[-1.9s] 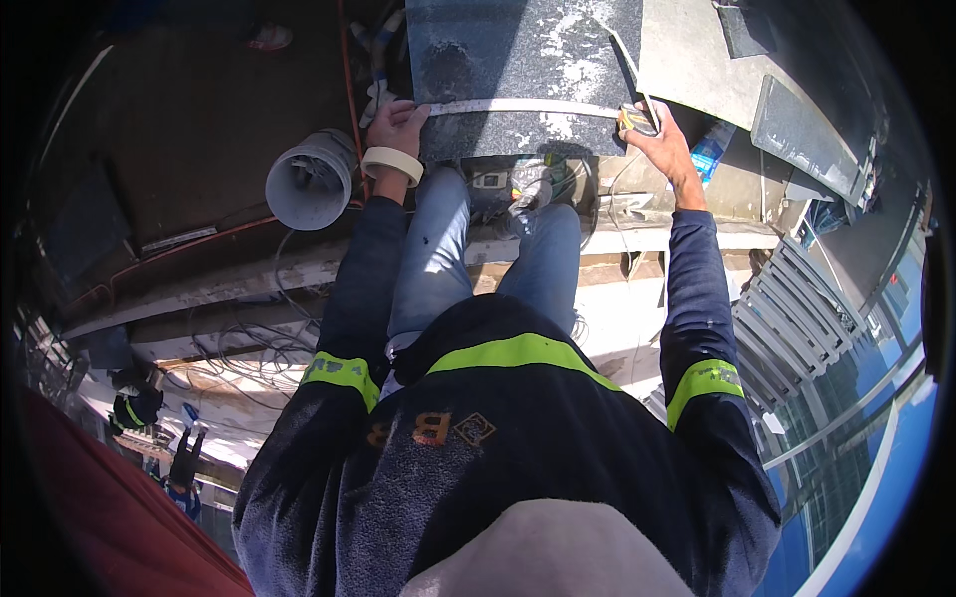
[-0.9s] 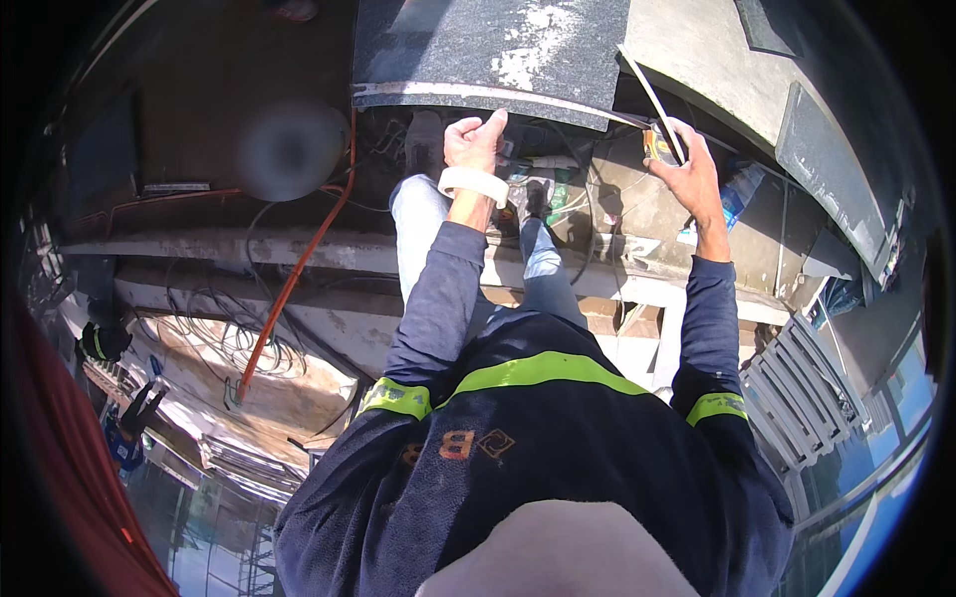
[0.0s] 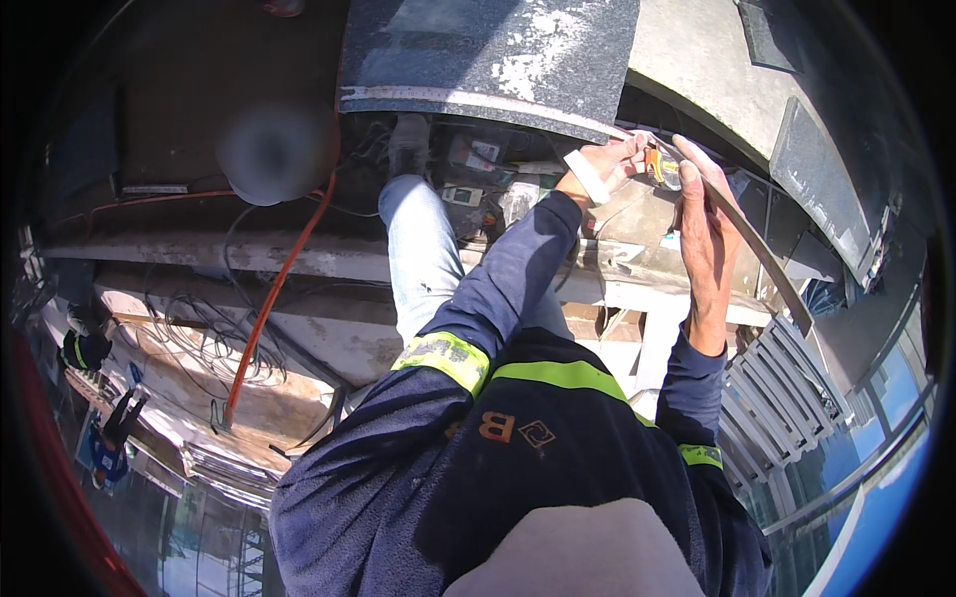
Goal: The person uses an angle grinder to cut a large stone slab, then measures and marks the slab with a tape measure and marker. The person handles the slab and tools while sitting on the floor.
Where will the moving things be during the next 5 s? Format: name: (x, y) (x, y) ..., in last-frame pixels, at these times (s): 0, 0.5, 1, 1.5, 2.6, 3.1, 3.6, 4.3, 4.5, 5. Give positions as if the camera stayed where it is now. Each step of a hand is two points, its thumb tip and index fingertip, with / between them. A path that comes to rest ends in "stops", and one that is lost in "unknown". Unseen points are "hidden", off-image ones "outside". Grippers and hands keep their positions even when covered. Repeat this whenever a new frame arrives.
yellow and black tape measure: (663, 167) (653, 151) (670, 169) (671, 166) (672, 167) (661, 198) (502, 149) (399, 16) outside outside
long pointed metal scribing tool: (732, 216) (623, 212) (530, 221) (514, 222) (568, 257) (691, 200) (509, 112) (441, 6) outside outside
small black marker: hidden hidden hidden hidden hidden hidden hidden (224, 103) (177, 104) outside
left hand: (640, 137)/(650, 148) (644, 144)/(651, 149) (644, 143)/(650, 140) (644, 142)/(651, 139) (643, 159)/(650, 147) (634, 173)/(641, 170) (355, 164)/(366, 151) (238, 87)/(236, 82) (200, 91)/(198, 85) outside
right hand: (684, 169)/(679, 146) (604, 164)/(616, 124) (513, 194)/(531, 167) (495, 193)/(520, 169) (531, 216)/(545, 218) (656, 237)/(689, 192) (480, 188)/(493, 127) (419, 53)/(432, 20) (400, 28)/(433, 15) (380, 11)/(410, 23)

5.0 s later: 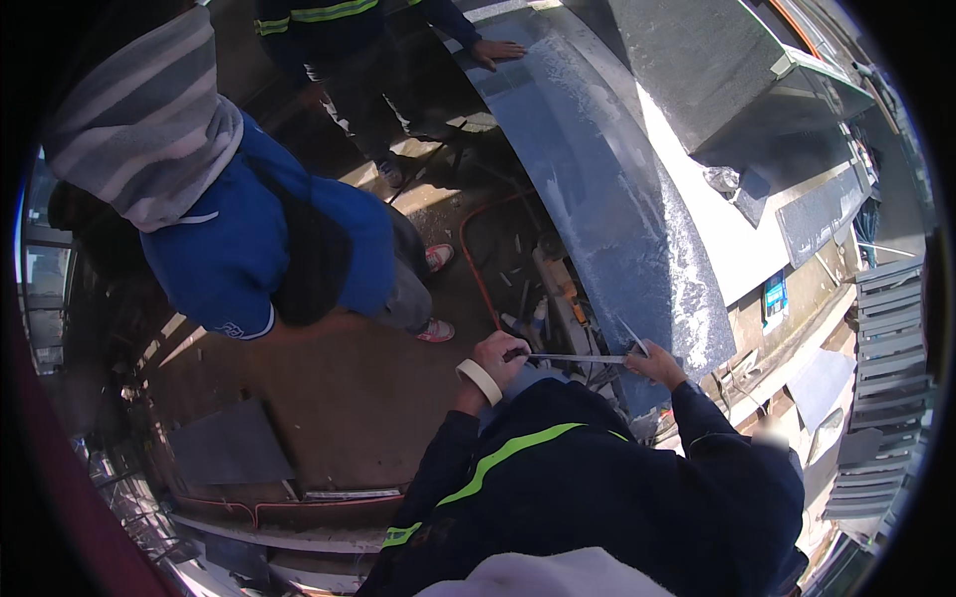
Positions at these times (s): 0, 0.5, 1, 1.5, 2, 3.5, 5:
yellow and black tape measure: (636, 357) (647, 222) (606, 152) (694, 231) (640, 144) (635, 101) (639, 111)
long pointed metal scribing tool: (635, 339) (648, 213) (598, 143) (699, 227) (644, 142) (632, 102) (590, 127)
small black marker: (514, 354) (474, 219) (466, 167) hidden hidden hidden hidden
left hand: (523, 356)/(525, 347) (487, 225)/(490, 213) (481, 168)/(481, 159) (544, 124)/(524, 101) (558, 181)/(552, 178) (573, 118)/(564, 115) (569, 126)/(563, 125)
right hand: (628, 361)/(637, 358) (633, 228)/(648, 223) (596, 153)/(606, 146) (690, 221)/(687, 232) (636, 142)/(643, 143) (629, 108)/(637, 99) (588, 130)/(597, 134)

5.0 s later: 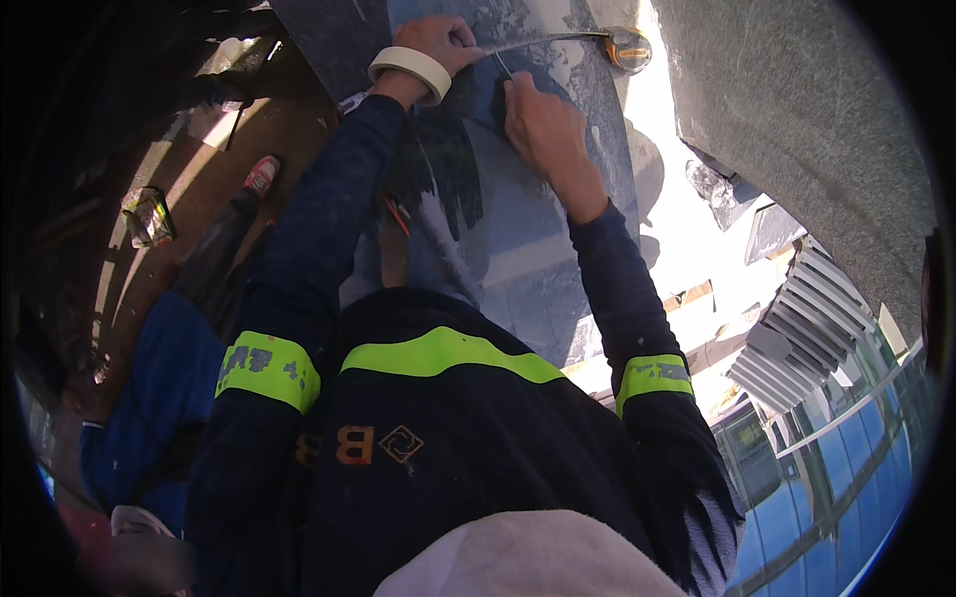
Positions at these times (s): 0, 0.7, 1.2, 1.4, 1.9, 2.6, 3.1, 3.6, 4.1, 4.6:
yellow and black tape measure: (627, 51) (630, 51) (629, 52) (629, 51) (628, 52) (627, 51) (626, 49) (625, 49) (611, 44) (587, 56)
long pointed metal scribing tool: (515, 85) (512, 84) (512, 80) (535, 114) (573, 145) (576, 137) (579, 139) (562, 52) (618, 47) (594, 50)
left hand: (478, 52)/(467, 45) (479, 51)/(462, 47) (479, 50)/(463, 47) (480, 50)/(464, 47) (481, 50)/(466, 48) (482, 50)/(470, 48) (481, 51)/(469, 50) (483, 57)/(474, 52) (483, 55)/(474, 53) (369, 106)/(352, 110)
right hand: (510, 94)/(526, 98) (508, 92)/(523, 96) (503, 89)/(521, 92) (501, 84)/(519, 90) (509, 87)/(528, 115) (518, 92)/(524, 103) (509, 86)/(534, 114) (546, 50)/(558, 48) (602, 45)/(630, 22) (577, 60)/(591, 42)

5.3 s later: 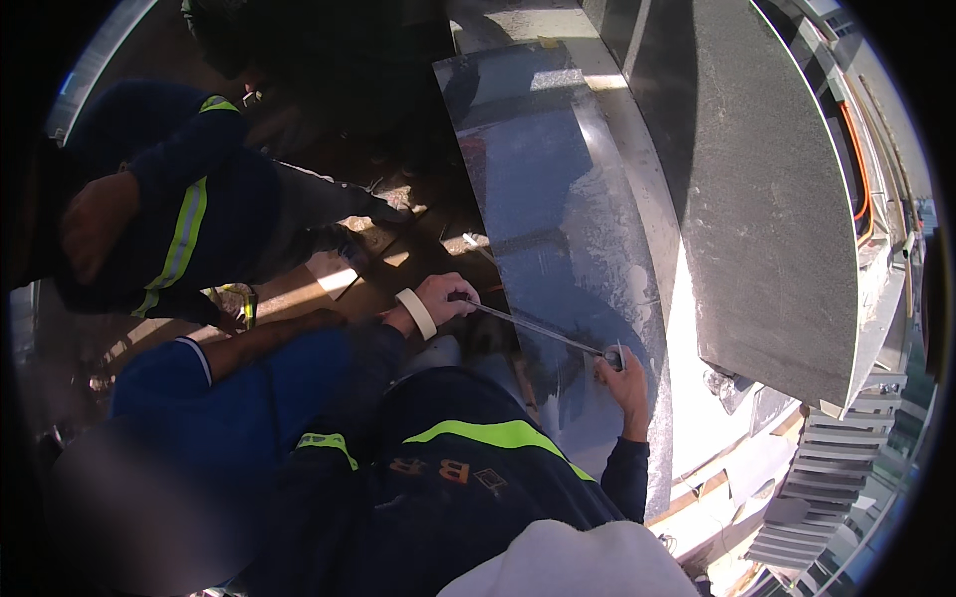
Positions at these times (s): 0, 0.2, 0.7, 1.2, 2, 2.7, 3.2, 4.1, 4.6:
yellow and black tape measure: (614, 357) (656, 335) (644, 174) (582, 62) (591, 54) (579, 48) (553, 45) (588, 54) (580, 58)
long pointed metal scribing tool: (620, 355) (663, 333) (647, 181) (598, 75) (601, 62) (600, 69) (581, 55) (617, 78) (588, 62)
small black marker: (459, 297) (400, 232) (423, 132) (426, 99) (422, 90) (470, 79) (477, 75) (490, 68) (493, 70)
left hand: (469, 309)/(474, 303) (414, 239)/(419, 231) (432, 132)/(432, 123) (433, 93)/(425, 90) (430, 85)/(419, 87) (478, 74)/(472, 70) (422, 97)/(421, 106) (498, 68)/(495, 63) (506, 69)/(501, 67)
right hand: (601, 360)/(611, 355) (648, 330)/(652, 330) (640, 179)/(645, 172) (580, 67)/(587, 66) (588, 63)/(597, 58) (575, 57)/(581, 51) (550, 48)/(551, 41) (586, 63)/(592, 59) (575, 62)/(586, 58)

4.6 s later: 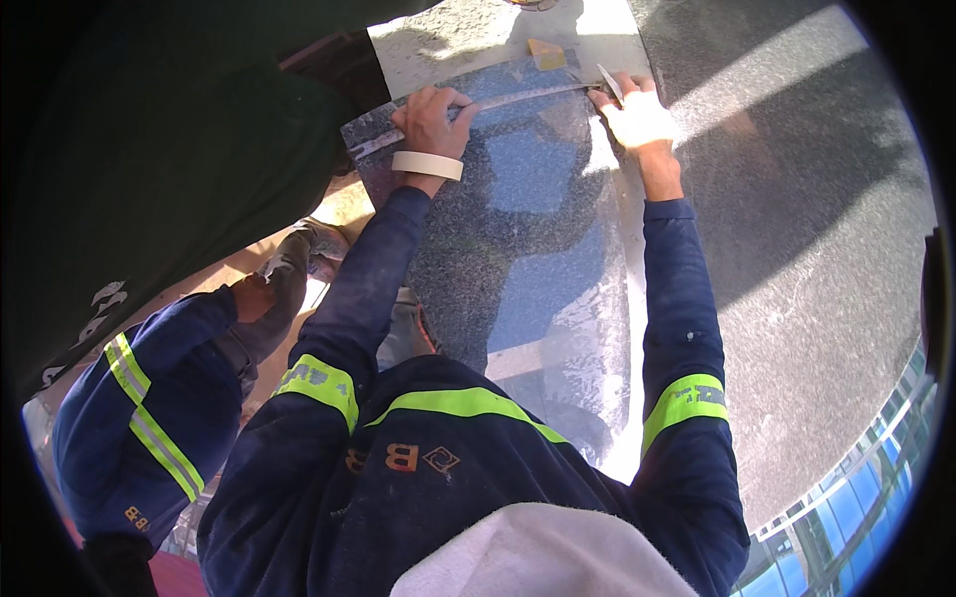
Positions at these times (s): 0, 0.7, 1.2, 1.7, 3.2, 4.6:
long pointed metal scribing tool: (617, 90) (517, 127) (510, 128) (509, 127) (570, 180) (568, 205)
right hand: (596, 91)/(614, 75) (514, 131)/(526, 133) (506, 135)/(518, 135) (507, 139)/(516, 134) (523, 153)/(530, 154) (511, 145)/(515, 140)

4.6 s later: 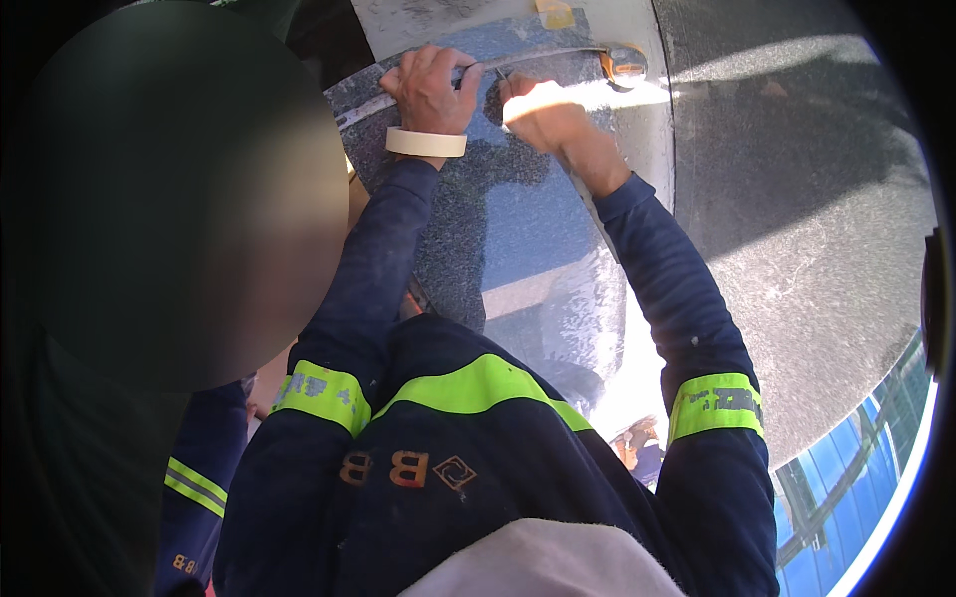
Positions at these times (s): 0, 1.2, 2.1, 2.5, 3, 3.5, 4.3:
yellow and black tape measure: (624, 66) (624, 66) (618, 57) (611, 51) (561, 200) (483, 404) (534, 382)
long pointed metal scribing tool: (568, 167) (571, 153) (549, 343) (470, 387) (476, 394) (453, 426) (444, 437)
left hand: (478, 70)/(470, 64) (476, 68)/(467, 61) (472, 67)/(461, 61) (508, 67)/(503, 65) (539, 176)/(558, 164) (478, 402)/(488, 393) (518, 374)/(517, 374)
right hand: (506, 104)/(509, 98) (501, 95)/(516, 118) (558, 274)/(548, 280) (498, 338)/(482, 340) (500, 364)/(488, 357) (461, 394)/(475, 372) (469, 421)/(464, 408)

